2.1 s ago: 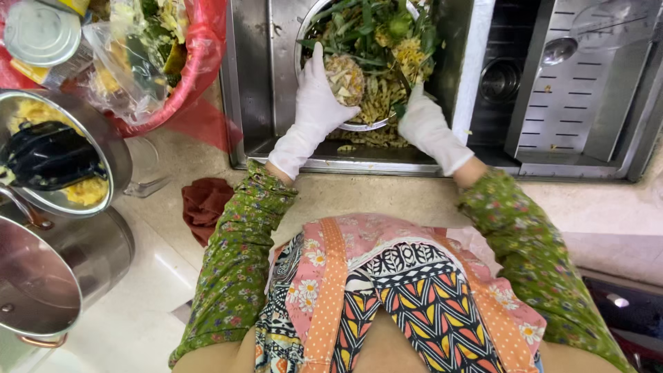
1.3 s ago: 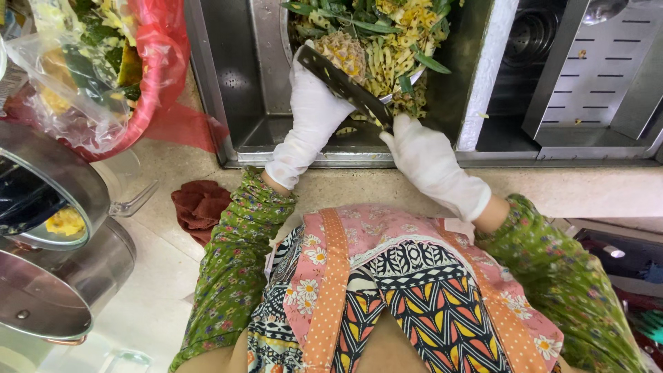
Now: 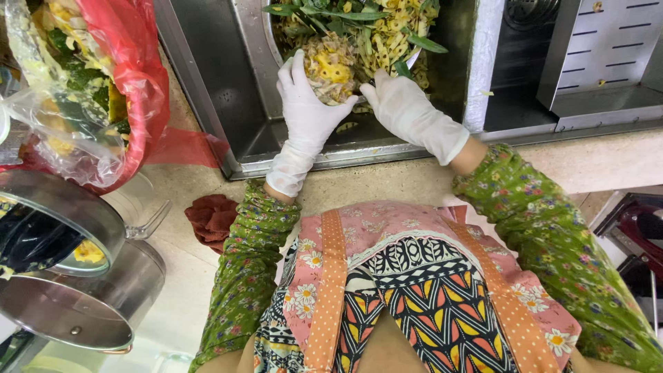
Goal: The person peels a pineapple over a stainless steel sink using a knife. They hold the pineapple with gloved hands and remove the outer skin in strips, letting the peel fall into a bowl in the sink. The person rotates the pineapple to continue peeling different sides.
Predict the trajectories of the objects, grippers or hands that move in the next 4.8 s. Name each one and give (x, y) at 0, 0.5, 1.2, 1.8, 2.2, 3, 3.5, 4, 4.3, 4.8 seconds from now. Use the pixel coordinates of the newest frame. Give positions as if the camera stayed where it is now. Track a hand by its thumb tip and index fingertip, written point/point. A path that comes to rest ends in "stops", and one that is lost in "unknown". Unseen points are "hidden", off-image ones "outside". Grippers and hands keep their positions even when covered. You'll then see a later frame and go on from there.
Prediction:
pineapple: (329, 69) (328, 70) (334, 57) (332, 52) (332, 53) (329, 63) (324, 57) (341, 75) (332, 51) (340, 55)
dark-bladed kitchen knife: (359, 70) (358, 65) (351, 74) (349, 85) (347, 78) (354, 67) (358, 59) (354, 66) (348, 87) (351, 70)
left hand: (355, 98)/(299, 49) (353, 99)/(299, 50) (359, 96)/(303, 47) (358, 82)/(312, 42) (355, 94)/(305, 44) (352, 94)/(300, 42) (348, 92)/(295, 39) (360, 106)/(317, 54) (367, 85)/(325, 45) (361, 87)/(309, 41)
right hand: (364, 92)/(382, 89) (368, 85)/(383, 87) (383, 125)/(403, 119) (380, 128)/(403, 123) (373, 116)/(394, 113) (378, 107)/(397, 104) (364, 71)/(382, 75) (381, 101)/(403, 97) (385, 134)/(408, 130) (374, 108)/(397, 105)

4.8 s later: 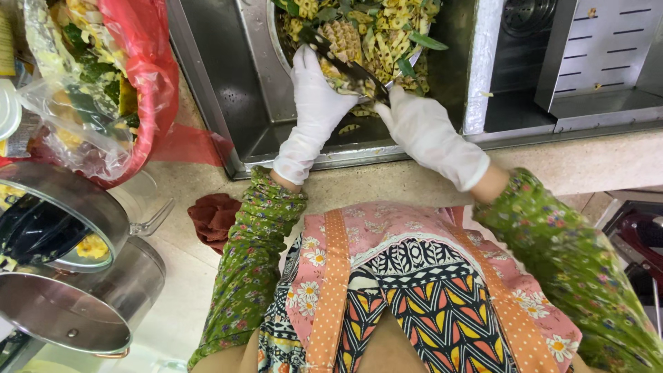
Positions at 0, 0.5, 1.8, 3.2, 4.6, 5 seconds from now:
pineapple: (340, 55) (335, 61) (333, 54) (340, 39) (339, 56) (337, 57)
dark-bladed kitchen knife: (350, 69) (355, 65) (355, 67) (363, 80) (366, 54) (383, 69)
left hand: (361, 87)/(309, 41) (356, 93)/(307, 40) (353, 84)/(301, 43) (361, 66)/(329, 30) (358, 87)/(311, 34) (356, 88)/(311, 35)
right hand: (374, 107)/(396, 104) (368, 87)/(387, 85) (381, 106)/(400, 103) (406, 136)/(423, 129) (389, 94)/(401, 87) (389, 89)/(402, 75)

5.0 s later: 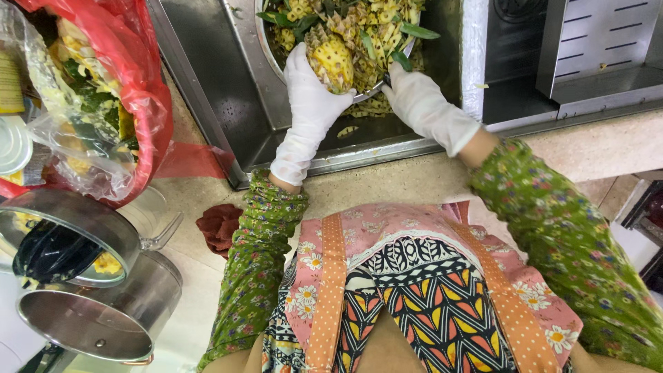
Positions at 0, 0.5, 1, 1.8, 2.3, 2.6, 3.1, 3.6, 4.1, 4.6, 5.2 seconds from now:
pineapple: (330, 62) (326, 62) (334, 53) (333, 62) (333, 62) (330, 58) (325, 60) (337, 47) (342, 52) (337, 53) (333, 53)
dark-bladed kitchen knife: (378, 70) (382, 60) (355, 83) (370, 75) (379, 72) (374, 56) (375, 60) (363, 77) (365, 71) (358, 72) (361, 54)
left hand: (351, 91)/(302, 42) (349, 92)/(295, 46) (362, 92)/(304, 42) (356, 94)/(306, 44) (357, 95)/(305, 45) (355, 88)/(298, 46) (351, 86)/(294, 55) (368, 84)/(312, 29) (359, 84)/(308, 32) (359, 85)/(304, 37) (358, 80)/(308, 31)
right hand: (385, 90)/(399, 75) (384, 79)/(399, 66) (403, 123)/(411, 121) (389, 106)/(401, 98) (387, 93)/(401, 80) (375, 73)/(389, 61) (376, 77)/(391, 69) (414, 125)/(423, 123) (399, 112)/(411, 103) (396, 117)/(409, 108) (374, 78)/(386, 65)

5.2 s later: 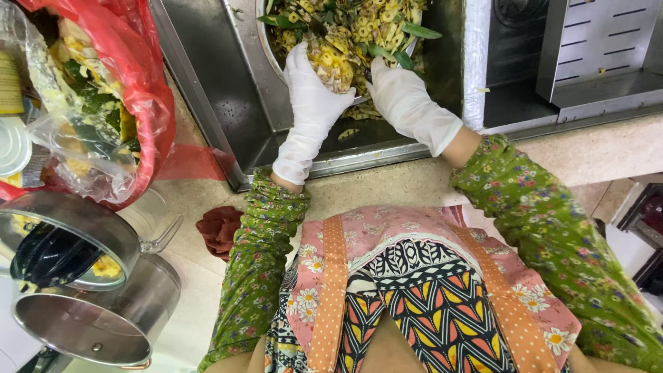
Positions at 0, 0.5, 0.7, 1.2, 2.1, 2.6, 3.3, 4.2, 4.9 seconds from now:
pineapple: (329, 62) (325, 60) (318, 62) (316, 67) (338, 60) (334, 66) (328, 64) (334, 54) (334, 54)
dark-bladed kitchen knife: (357, 62) (371, 63) (367, 68) (361, 47) (344, 76) (358, 78) (344, 56) (351, 78) (352, 75)
left hand: (354, 88)/(305, 41) (354, 88)/(294, 42) (346, 80)/(284, 55) (335, 92)/(288, 53) (364, 93)/(311, 47) (357, 96)/(308, 48) (355, 91)/(309, 47) (359, 95)/(313, 46) (353, 89)/(304, 42)
right hand: (370, 85)/(381, 73) (366, 74)/(373, 51) (372, 84)/(380, 64) (380, 81)/(392, 61) (376, 122)/(391, 114) (385, 116)/(399, 108) (370, 96)/(386, 87) (390, 132)/(408, 124) (385, 122)/(400, 115)

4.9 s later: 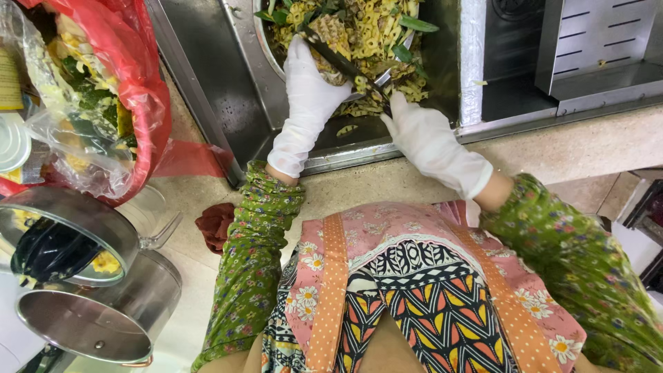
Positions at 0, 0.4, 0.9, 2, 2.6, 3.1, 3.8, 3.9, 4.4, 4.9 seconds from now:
pineapple: (329, 48) (326, 52) (325, 50) (331, 49) (330, 52) (331, 52) (329, 50) (327, 61) (325, 48) (328, 47)
dark-bladed kitchen knife: (347, 68) (352, 65) (364, 59) (336, 58) (354, 61) (378, 58) (391, 68) (381, 81) (335, 42) (370, 45)
right hand: (381, 116)/(397, 110) (383, 107)/(398, 97) (368, 79)/(383, 71) (371, 105)/(387, 97) (383, 104)/(397, 97) (378, 77)/(394, 67) (384, 86)/(401, 78) (383, 91)/(397, 74) (367, 85)/(381, 78) (369, 61)/(386, 50)

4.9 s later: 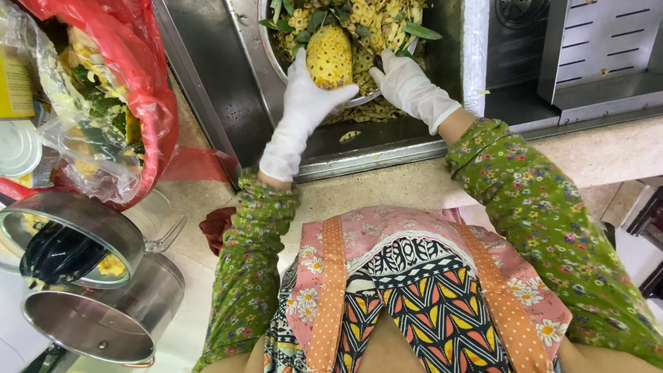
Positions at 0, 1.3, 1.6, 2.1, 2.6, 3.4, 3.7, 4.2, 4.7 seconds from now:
pineapple: (329, 57) (333, 94) (340, 93) (356, 108) (356, 110) (349, 116) (353, 107) (372, 115) (333, 107)
dark-bladed kitchen knife: (371, 55) (376, 71) (357, 49) (366, 39) (360, 42) (357, 54) (358, 50) (361, 30) (369, 72)
left hand: (354, 88)/(297, 47) (316, 68)/(340, 71) (319, 64)/(345, 66) (330, 67)/(348, 61) (334, 73)/(363, 74) (341, 85)/(341, 70) (318, 72)/(356, 72) (330, 71)/(368, 67) (303, 66)/(341, 68)
right hand: (370, 71)/(386, 60) (392, 103)/(403, 88) (384, 99)/(393, 77) (395, 81)/(397, 66) (386, 84)/(390, 63) (391, 103)/(400, 87) (385, 99)/(393, 80) (404, 78)/(402, 61) (400, 119)/(412, 104)

